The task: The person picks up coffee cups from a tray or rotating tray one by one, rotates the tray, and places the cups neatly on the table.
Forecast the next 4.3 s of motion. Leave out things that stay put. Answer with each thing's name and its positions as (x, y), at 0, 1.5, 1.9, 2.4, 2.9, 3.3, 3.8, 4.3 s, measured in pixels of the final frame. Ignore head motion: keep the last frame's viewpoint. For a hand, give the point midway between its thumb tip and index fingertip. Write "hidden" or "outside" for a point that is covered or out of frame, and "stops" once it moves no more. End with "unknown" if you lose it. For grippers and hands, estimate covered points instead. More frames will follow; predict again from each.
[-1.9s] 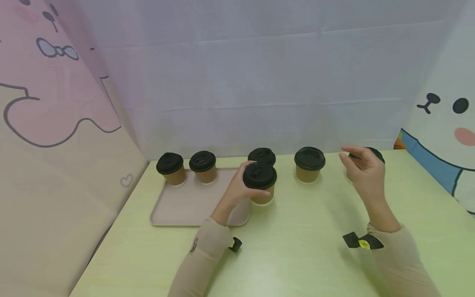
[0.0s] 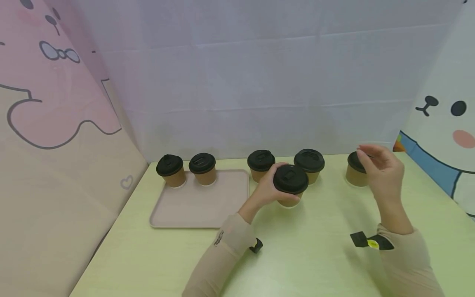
brown paper coffee cup with black lid: (290, 185) (331, 190) (343, 189) (350, 188) (362, 188) (368, 190) (378, 195) (387, 201)
left hand: (291, 180) (333, 185) (344, 184) (353, 184) (363, 183) (369, 185) (378, 190) (388, 196)
right hand: (358, 149) (392, 143) (403, 142) (409, 142) (413, 141) (417, 140) (421, 140) (428, 140)

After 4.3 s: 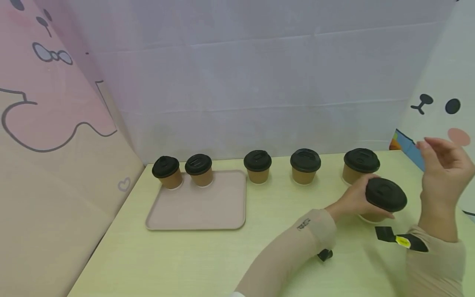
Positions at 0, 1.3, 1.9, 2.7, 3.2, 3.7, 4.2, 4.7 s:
left hand: (384, 195) (390, 200) (389, 199) (384, 198) (377, 195) (377, 196) (366, 191) (352, 187)
right hand: (423, 138) (425, 138) (425, 138) (422, 139) (418, 139) (417, 139) (412, 138) (411, 139)

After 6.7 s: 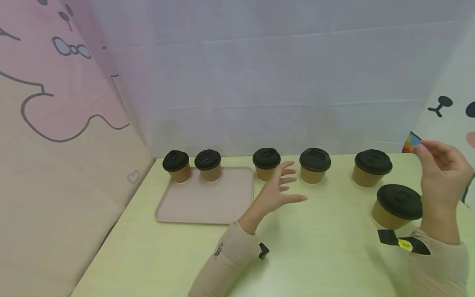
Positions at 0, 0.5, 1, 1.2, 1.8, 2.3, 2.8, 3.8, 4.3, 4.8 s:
left hand: (299, 179) (283, 179) (275, 176) (271, 176) (261, 173) (256, 172) (248, 171) (234, 169) (232, 176) (235, 184)
right hand: (419, 143) (415, 142) (412, 143) (410, 143) (406, 143) (403, 144) (404, 144) (365, 151) (342, 157) (309, 163)

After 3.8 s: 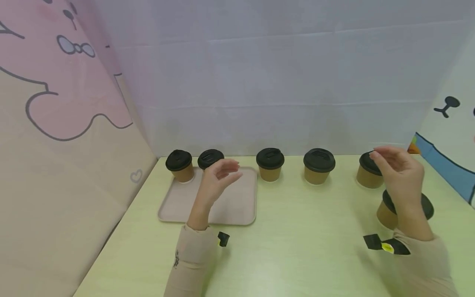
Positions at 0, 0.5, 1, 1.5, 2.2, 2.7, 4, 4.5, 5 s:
left hand: (239, 169) (237, 176) (239, 184) (249, 191) (254, 205) (248, 217) (234, 221) stops
right hand: (372, 152) (348, 158) (314, 164) (287, 159) (241, 150) (223, 150) (213, 157) (212, 159) (211, 160)

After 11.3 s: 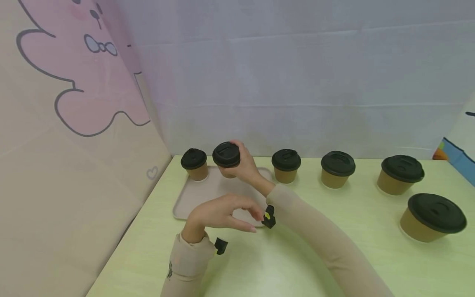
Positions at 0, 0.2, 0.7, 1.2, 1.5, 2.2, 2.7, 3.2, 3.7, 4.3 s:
brown paper coffee cup with black lid: (227, 159) (229, 160) (231, 163) (235, 165) (239, 165) (249, 166) (257, 166) (266, 170) (275, 171) (293, 175)
right hand: (225, 155) (226, 156) (228, 159) (233, 160) (237, 161) (247, 162) (255, 162) (264, 165) (273, 167) (291, 170)

